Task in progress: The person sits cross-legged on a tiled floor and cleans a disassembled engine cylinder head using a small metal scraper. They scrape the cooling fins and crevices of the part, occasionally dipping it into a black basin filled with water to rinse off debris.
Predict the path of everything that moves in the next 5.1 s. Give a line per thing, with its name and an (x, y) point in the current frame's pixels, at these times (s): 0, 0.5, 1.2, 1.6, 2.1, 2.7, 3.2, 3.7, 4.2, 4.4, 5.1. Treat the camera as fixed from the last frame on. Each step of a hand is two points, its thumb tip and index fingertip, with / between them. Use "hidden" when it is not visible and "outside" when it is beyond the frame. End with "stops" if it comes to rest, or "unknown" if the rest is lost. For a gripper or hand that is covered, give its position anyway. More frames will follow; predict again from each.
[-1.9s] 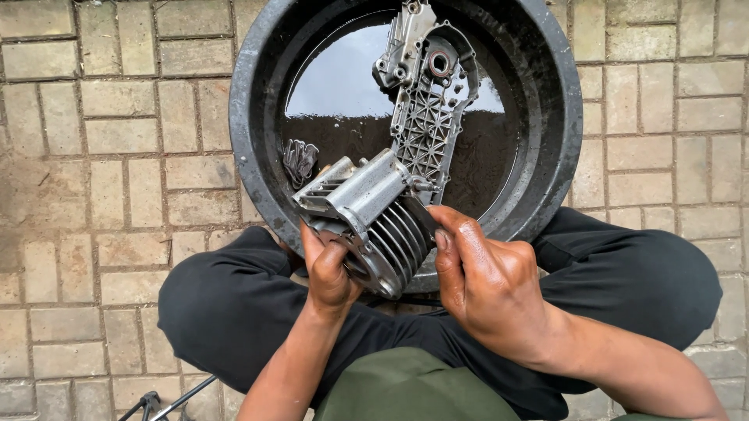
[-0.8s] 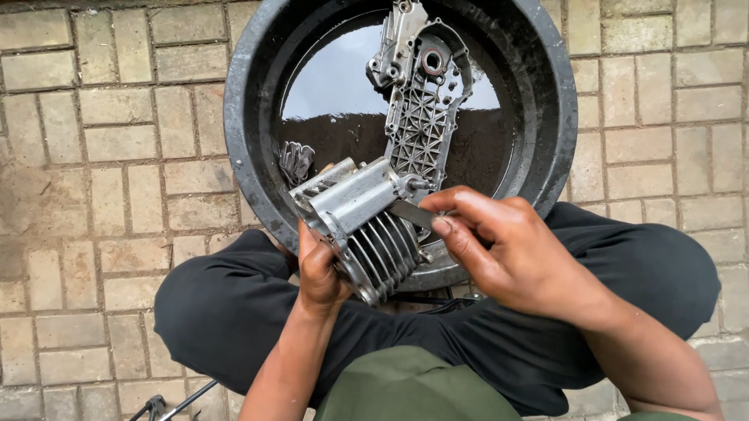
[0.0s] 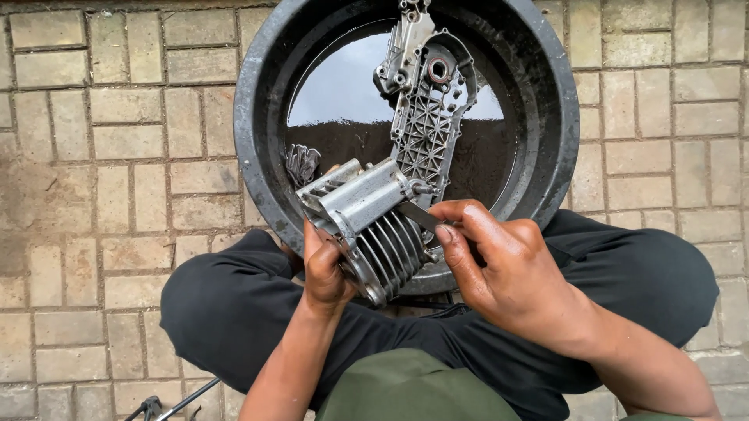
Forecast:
left hand: (349, 238)/(329, 186) (347, 239)/(330, 193) (341, 238)/(317, 192) (340, 235)/(308, 190) (344, 238)/(320, 194) (350, 235)/(320, 177) (352, 231)/(321, 177) (354, 229)/(323, 180) stops
right hand: (445, 234)/(435, 214) (443, 222)/(429, 223) (446, 244)/(439, 219) (440, 250)/(432, 220) (449, 247)/(431, 213) (458, 256)/(432, 225) (457, 253)/(436, 224) (460, 254)/(438, 226) (462, 249)/(441, 222) (458, 253)/(439, 231) (450, 246)/(441, 228)

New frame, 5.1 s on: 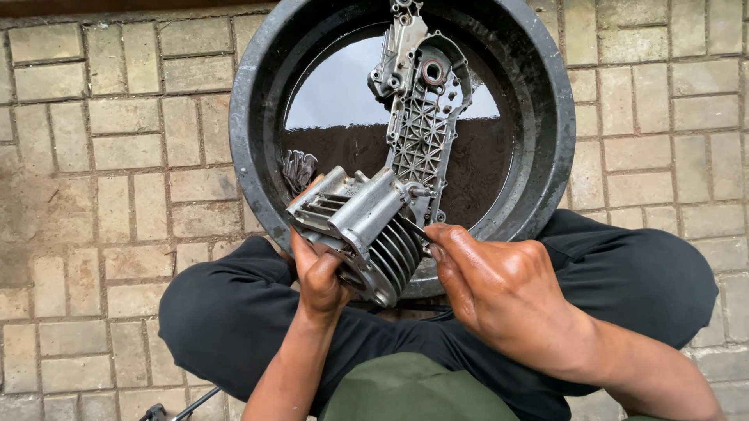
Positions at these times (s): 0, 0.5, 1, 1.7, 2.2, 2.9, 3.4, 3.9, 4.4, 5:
finned metal engine cylinder: (357, 234) (353, 236) (355, 237) (352, 230) (350, 229) (350, 229) (350, 229) (359, 237) (377, 239) (373, 241)
flat metal scraper blade: (418, 232) (412, 225) (412, 225) (414, 232) (403, 226) (404, 225) (405, 222) (402, 221) (423, 225) (419, 224)
left hand: (341, 241)/(316, 190) (337, 242)/(317, 194) (340, 244)/(324, 200) (340, 240)/(317, 190) (336, 239)/(311, 193) (336, 241)/(310, 191) (339, 239)/(311, 187) (343, 239)/(330, 197) (365, 239)/(355, 182) (360, 238)/(351, 185)
right hand: (441, 252)/(432, 234) (432, 245)/(424, 222) (432, 244)/(422, 223) (434, 252)/(429, 231) (419, 251)/(414, 226) (421, 247)/(413, 225) (421, 240)/(412, 222) (447, 224)/(422, 219) (473, 219)/(451, 227) (467, 223)/(444, 228)

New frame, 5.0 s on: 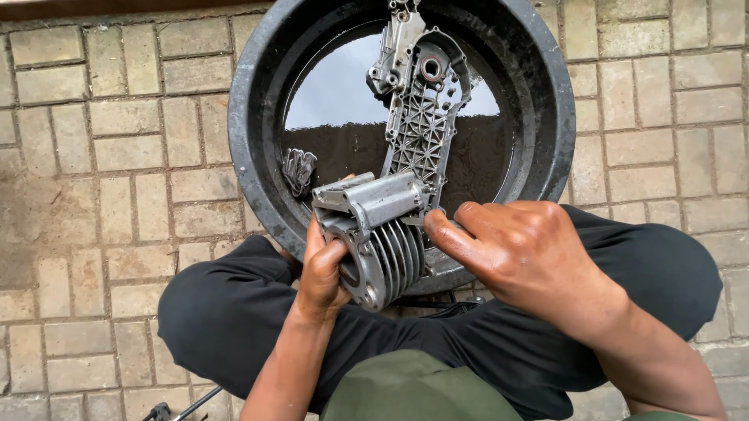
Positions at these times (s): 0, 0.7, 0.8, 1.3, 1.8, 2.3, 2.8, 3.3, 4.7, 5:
finned metal engine cylinder: (371, 237) (375, 243) (377, 243) (356, 235) (331, 227) (295, 234) (296, 241) (297, 241) (309, 243) (305, 242)
flat metal scraper blade: (414, 220) (418, 231) (421, 235) (441, 230) (421, 237) (393, 207) (376, 217) (382, 222) (391, 204) (393, 205)
left hand: (358, 235)/(348, 182) (363, 237)/(361, 182) (363, 240)/(357, 182) (342, 241)/(327, 183) (313, 232)/(301, 196) (297, 216)/(311, 211) (295, 208)/(313, 203) (297, 203)/(319, 198) (309, 210)/(352, 207) (292, 214)/(351, 203)
right hand: (462, 218)/(439, 223) (481, 223)/(448, 233) (490, 224)/(454, 236) (469, 243)/(465, 233) (436, 243)/(442, 250) (410, 204)/(396, 231) (392, 223)/(392, 231) (399, 220)/(411, 235) (395, 217)/(401, 215) (405, 216)/(412, 218)

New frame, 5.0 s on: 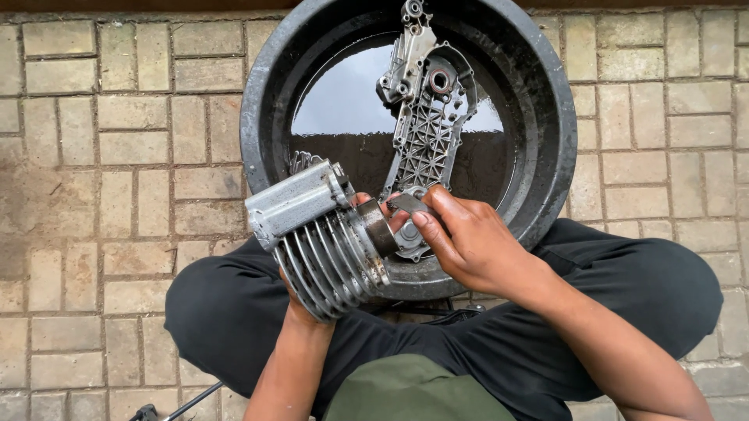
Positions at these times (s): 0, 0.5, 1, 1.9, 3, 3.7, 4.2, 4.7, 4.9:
finned metal engine cylinder: (320, 239) (338, 232) (360, 236) (351, 231) (357, 229) (359, 227) (362, 226) (364, 232) (365, 234)
flat metal scraper blade: (408, 205) (426, 202) (409, 239) (406, 226) (417, 223) (417, 222) (418, 223) (413, 226) (415, 229)
left hand: (308, 210)/(365, 203) (317, 246)/(367, 185) (347, 234)/(343, 196) (338, 248)/(309, 203) (346, 240)/(315, 194) (349, 237)/(316, 191) (350, 238)/(323, 188) (351, 239)/(333, 192) (350, 244)/(333, 194)
right hand: (420, 216)/(426, 218) (449, 205)/(431, 208) (434, 254)/(426, 235) (428, 256)/(421, 235) (432, 245)/(431, 232) stops

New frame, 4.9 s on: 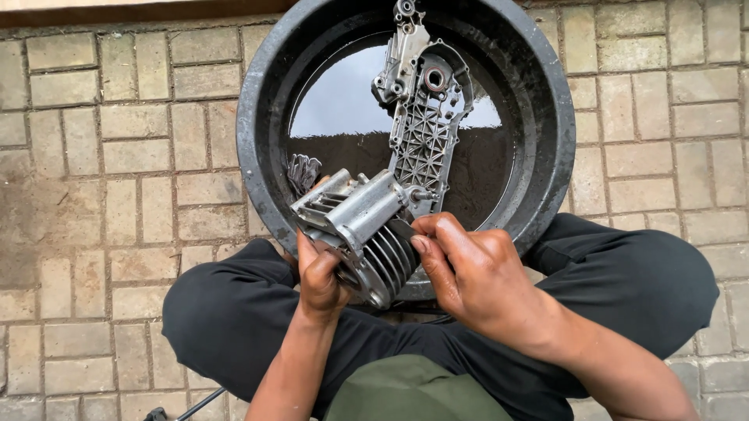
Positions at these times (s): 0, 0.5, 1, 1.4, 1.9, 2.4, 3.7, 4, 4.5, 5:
finned metal engine cylinder: (358, 236) (360, 235) (363, 236) (356, 235) (337, 236) (304, 253) (366, 230) (388, 228) (550, 180) (551, 185)
flat metal scraper blade: (403, 230) (403, 226) (410, 224) (401, 225) (417, 231) (402, 223) hidden (475, 199) (686, 170) (680, 169)
left hand: (343, 247)/(325, 197) (348, 242)/(330, 197) (347, 244)/(327, 192) (347, 240)/(324, 190) (318, 242)/(316, 182) (326, 209)/(356, 195) (350, 234)/(344, 191) (370, 225)/(359, 181) (339, 173)/(314, 152) (337, 200)/(335, 183)
right hand: (420, 244)/(422, 231) (419, 240)/(418, 229) (426, 240)/(428, 233) (418, 231)/(409, 233) (439, 228)/(427, 241) (413, 232)/(417, 233) (373, 300)/(445, 256) (392, 251)/(458, 231) (605, 185)/(574, 131) (596, 182)/(576, 139)

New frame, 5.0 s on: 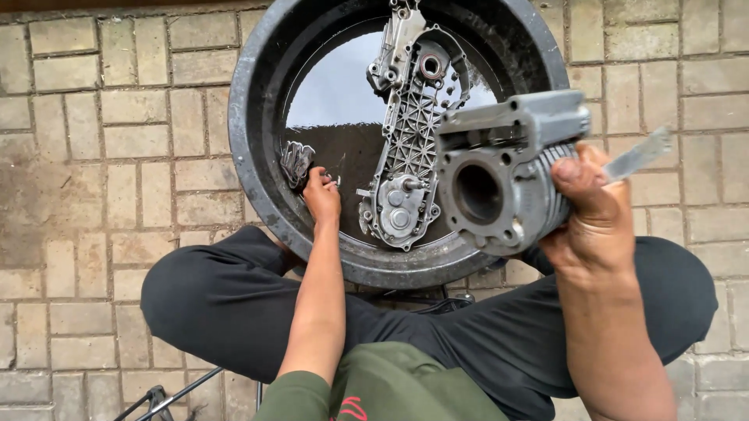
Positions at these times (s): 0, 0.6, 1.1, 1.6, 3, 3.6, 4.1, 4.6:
finned metal engine cylinder: (511, 171) (431, 174) (426, 168) (417, 171) (340, 172) (340, 178) (348, 179) (339, 175)
flat metal scraper blade: (637, 156) (533, 147) (511, 136) (497, 146) (369, 209) (356, 220) (352, 202) (357, 205)
left hand: (327, 187)/(325, 171) (341, 194)/(344, 196) (363, 166)/(354, 161) (378, 169)/(377, 141) (360, 208)/(329, 158) (305, 196)/(320, 159) (306, 202)/(330, 166) (296, 207)/(314, 162)
right hand: (550, 168)/(541, 124) (462, 156)/(506, 183) (439, 143)/(485, 168) (436, 136)/(471, 179) (381, 213)/(379, 223) (371, 231)/(369, 234) (359, 222)/(354, 214) (367, 227)/(366, 228)

